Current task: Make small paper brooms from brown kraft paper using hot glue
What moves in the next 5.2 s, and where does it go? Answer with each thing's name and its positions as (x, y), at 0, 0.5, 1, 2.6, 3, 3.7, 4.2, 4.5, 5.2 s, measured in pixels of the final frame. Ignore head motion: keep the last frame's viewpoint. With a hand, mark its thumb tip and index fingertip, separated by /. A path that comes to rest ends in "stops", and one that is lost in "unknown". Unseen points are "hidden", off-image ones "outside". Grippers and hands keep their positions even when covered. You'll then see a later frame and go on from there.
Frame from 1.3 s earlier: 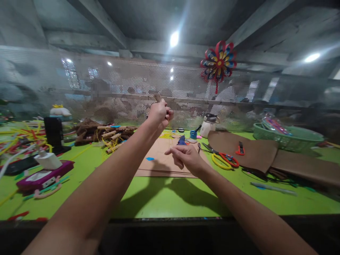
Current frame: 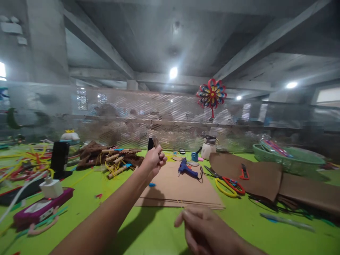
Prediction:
pleated brown paper strip: (156, 145) (171, 152) (160, 149) (182, 177) (183, 177) (181, 171) (169, 173) (173, 180) (177, 180)
yellow string: (180, 200) (164, 206) (169, 201) (190, 229) (189, 232) (186, 215) (190, 173) (198, 177) hidden
left hand: (162, 146)/(161, 150) (174, 157)/(170, 163) (167, 152)/(167, 152) unknown
right hand: (182, 210)/(173, 230) (191, 156)/(188, 157) (171, 165)/(171, 169) (198, 183)/(196, 186) (198, 181)/(197, 184) (181, 178)/(178, 166) (208, 176)/(206, 181) (218, 172)/(220, 177) (179, 185)/(177, 179)

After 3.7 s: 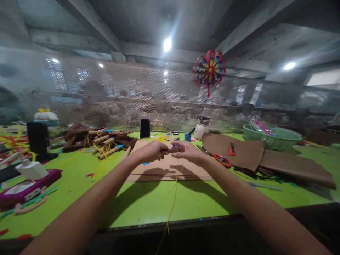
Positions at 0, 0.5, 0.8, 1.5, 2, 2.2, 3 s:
pleated brown paper strip: (172, 150) (160, 153) (164, 159) (168, 159) (169, 160) (165, 159) (170, 154)
yellow string: (176, 188) (181, 152) (189, 155) hidden hidden hidden hidden
left hand: (168, 153)/(165, 159) (159, 156)/(158, 159) (163, 161)/(163, 163) (166, 162)/(166, 164) (169, 164)/(171, 155) (158, 144)/(160, 142) (161, 157)/(162, 158)
right hand: (172, 157)/(169, 145) (198, 153)/(196, 158) (208, 150)/(210, 154) (171, 163)/(169, 158) (175, 161)/(172, 161) (177, 159)/(175, 159) (181, 153)/(180, 155)

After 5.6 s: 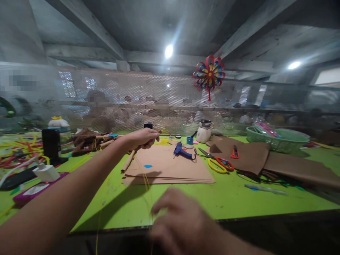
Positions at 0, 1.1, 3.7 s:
pleated brown paper strip: (157, 133) (170, 167) (173, 172)
yellow string: (147, 186) (139, 197) (146, 196)
left hand: (160, 136)/(159, 137) (170, 170)/(167, 173) (174, 171)/(173, 173)
right hand: (152, 246)/(151, 246) (196, 163)/(198, 170) (205, 142)/(204, 147)

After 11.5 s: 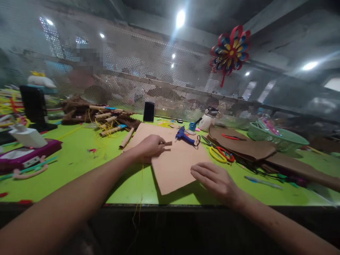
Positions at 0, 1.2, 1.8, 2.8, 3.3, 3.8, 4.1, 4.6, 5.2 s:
pleated brown paper strip: (166, 144) (172, 153) (170, 158) (167, 158) stops
yellow string: (142, 177) (141, 177) (138, 184) (137, 184) (136, 183) (136, 186) (136, 188) stops
blue hot glue gun: (184, 135) (184, 135) (184, 135) (184, 135) (184, 135) (180, 133) (180, 134) (187, 134) (192, 139)
single kraft paper sheet: (175, 167) (181, 159) (184, 157) (179, 150) (179, 148) (182, 159) stops
left hand: (167, 147)/(166, 147) (171, 155)/(171, 156) (170, 158)/(171, 159) (167, 158)/(167, 160) (169, 158)/(162, 161) unknown
right hand: (202, 180)/(191, 175) (183, 158)/(180, 149) (206, 156)/(204, 156) (177, 166)/(176, 169) (177, 166)/(177, 170) (183, 135)/(183, 136) (182, 139)/(184, 137) (189, 138)/(188, 136) (197, 144)/(193, 149)

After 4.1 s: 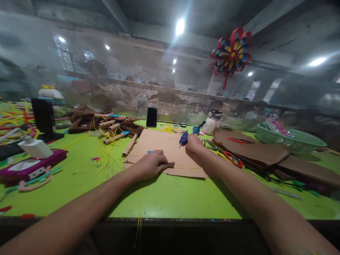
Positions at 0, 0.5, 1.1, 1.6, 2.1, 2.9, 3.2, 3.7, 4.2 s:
blue hot glue gun: (184, 139) (191, 139) (196, 146) (194, 156) stops
right hand: (186, 144)/(188, 141) (194, 142)/(192, 141) (202, 151)/(198, 155) (198, 159)/(198, 169) stops

